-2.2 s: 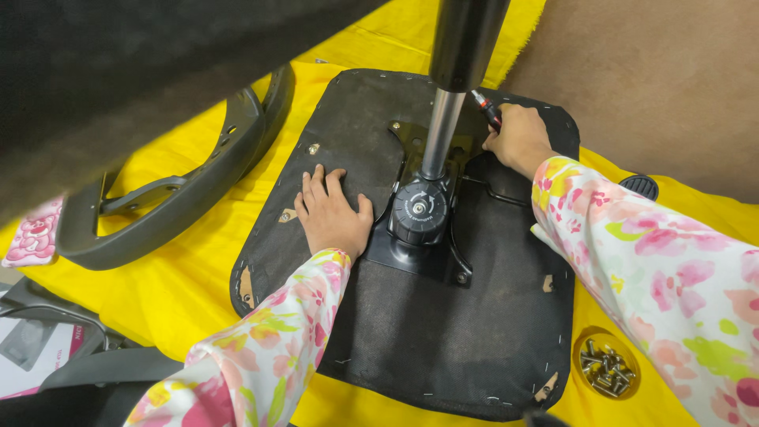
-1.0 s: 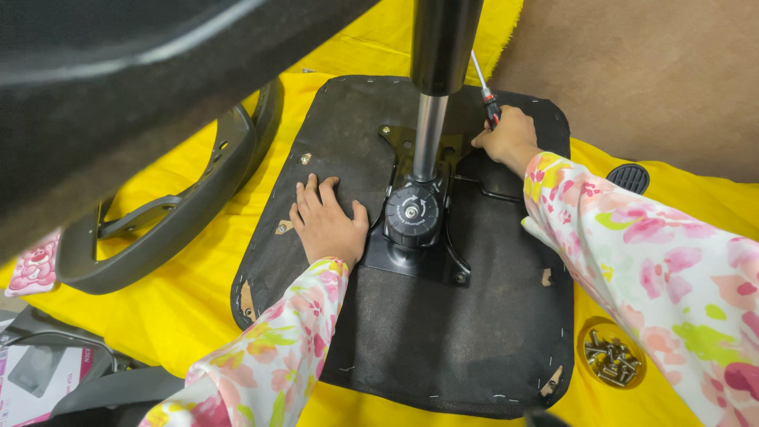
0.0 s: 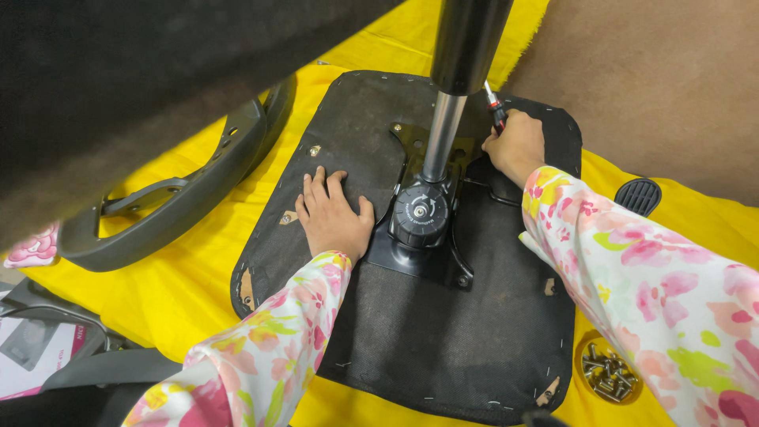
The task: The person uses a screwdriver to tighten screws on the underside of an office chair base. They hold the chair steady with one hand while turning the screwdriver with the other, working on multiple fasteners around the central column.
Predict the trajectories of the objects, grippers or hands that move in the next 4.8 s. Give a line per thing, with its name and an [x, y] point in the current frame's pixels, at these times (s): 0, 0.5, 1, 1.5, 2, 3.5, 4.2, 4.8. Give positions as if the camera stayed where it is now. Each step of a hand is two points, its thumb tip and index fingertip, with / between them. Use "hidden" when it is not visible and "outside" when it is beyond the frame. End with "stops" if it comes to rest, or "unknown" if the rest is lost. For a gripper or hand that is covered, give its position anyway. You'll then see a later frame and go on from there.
red and black screwdriver: [495, 106] [496, 113] [536, 124] [529, 142] [535, 153] [539, 104] [531, 105] [528, 97]
left hand: [363, 200]/[340, 173] [362, 199]/[340, 173] [361, 198]/[339, 173] [363, 197]/[339, 172] [368, 199]/[342, 174] [379, 207]/[360, 179] stops
right hand: [489, 141]/[500, 135] [490, 145]/[501, 142] [523, 151]/[540, 154] [527, 164]/[546, 166] [533, 177]/[550, 177] [544, 96]/[569, 74] [533, 82]/[559, 72] [527, 73]/[549, 59]

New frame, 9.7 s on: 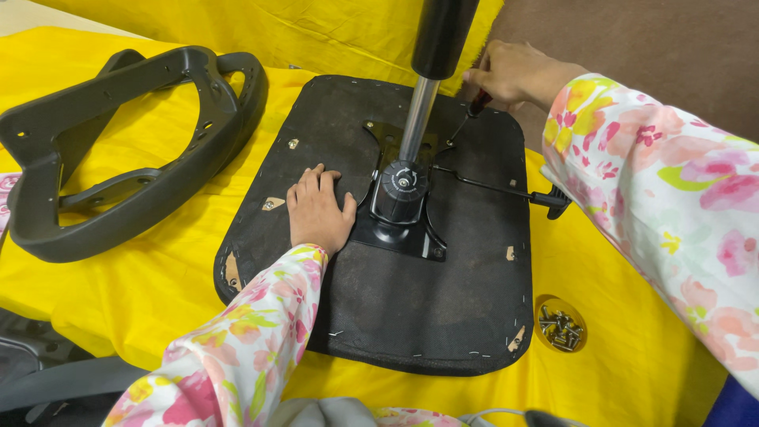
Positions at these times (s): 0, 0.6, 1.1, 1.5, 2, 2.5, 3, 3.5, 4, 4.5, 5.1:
right hand: [472, 84]/[486, 81] [465, 83]/[477, 80] [464, 82]/[478, 77] [467, 94]/[471, 76] [479, 93]/[477, 73] [483, 97]/[483, 74] [478, 91]/[477, 73] [478, 90]/[485, 79] [473, 79]/[480, 79] [484, 80]/[496, 81] [475, 82]/[489, 81]

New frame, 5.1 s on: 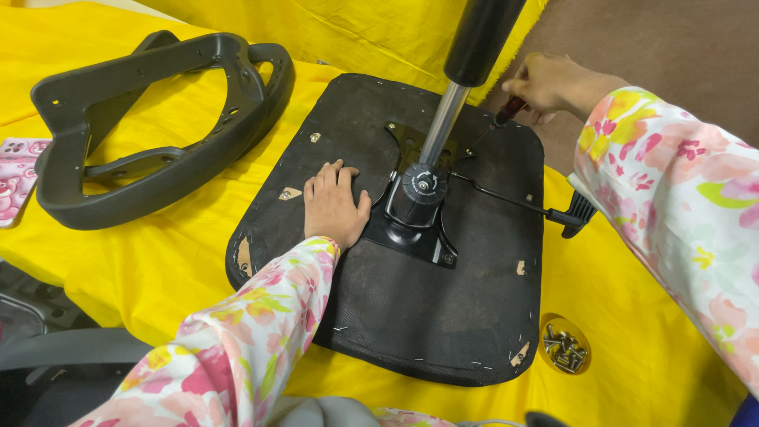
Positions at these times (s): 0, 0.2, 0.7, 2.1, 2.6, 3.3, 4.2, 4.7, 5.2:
right hand: [504, 92]/[518, 92] [509, 107]/[506, 88] [499, 98]/[503, 91] [507, 112]/[506, 92] [503, 104]/[507, 97] [504, 110]/[505, 91] [503, 104]/[514, 93] [500, 100]/[516, 96] [491, 96]/[504, 87]

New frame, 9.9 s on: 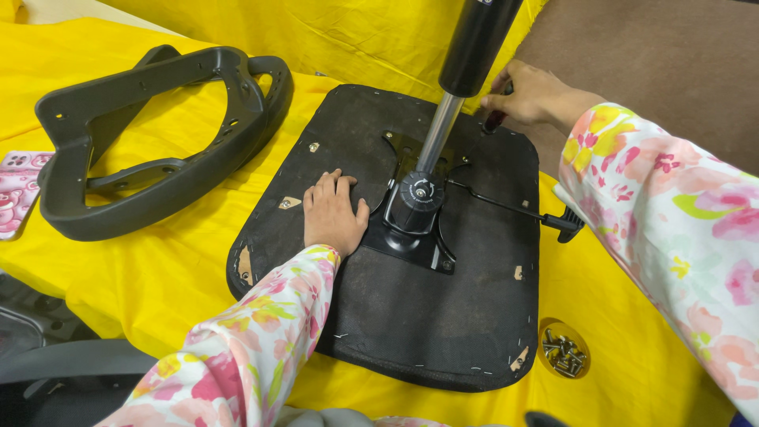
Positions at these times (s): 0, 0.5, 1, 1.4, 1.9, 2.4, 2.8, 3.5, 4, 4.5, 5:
right hand: [486, 101]/[500, 85] [500, 112]/[499, 95] [500, 116]/[491, 100] [497, 99]/[506, 108] [493, 99]/[507, 101] [490, 114]/[496, 97] [498, 114]/[497, 104] [498, 115]/[493, 97] [501, 112]/[501, 105] [497, 106]/[506, 113] [488, 107]/[505, 101]

